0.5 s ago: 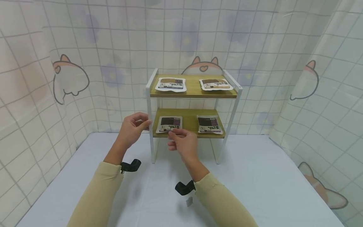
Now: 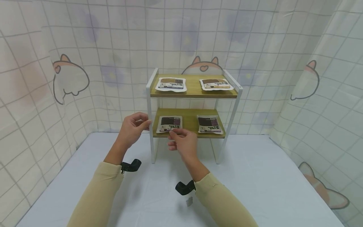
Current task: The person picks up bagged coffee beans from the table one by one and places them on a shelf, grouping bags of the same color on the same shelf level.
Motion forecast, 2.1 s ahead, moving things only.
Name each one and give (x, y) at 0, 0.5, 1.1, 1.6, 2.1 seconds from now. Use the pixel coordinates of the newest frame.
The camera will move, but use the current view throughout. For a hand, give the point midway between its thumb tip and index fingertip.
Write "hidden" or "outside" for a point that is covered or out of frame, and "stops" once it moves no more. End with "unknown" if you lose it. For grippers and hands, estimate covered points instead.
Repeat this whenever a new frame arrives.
right hand: (170, 131) (170, 131) (170, 131) (173, 131) (175, 142)

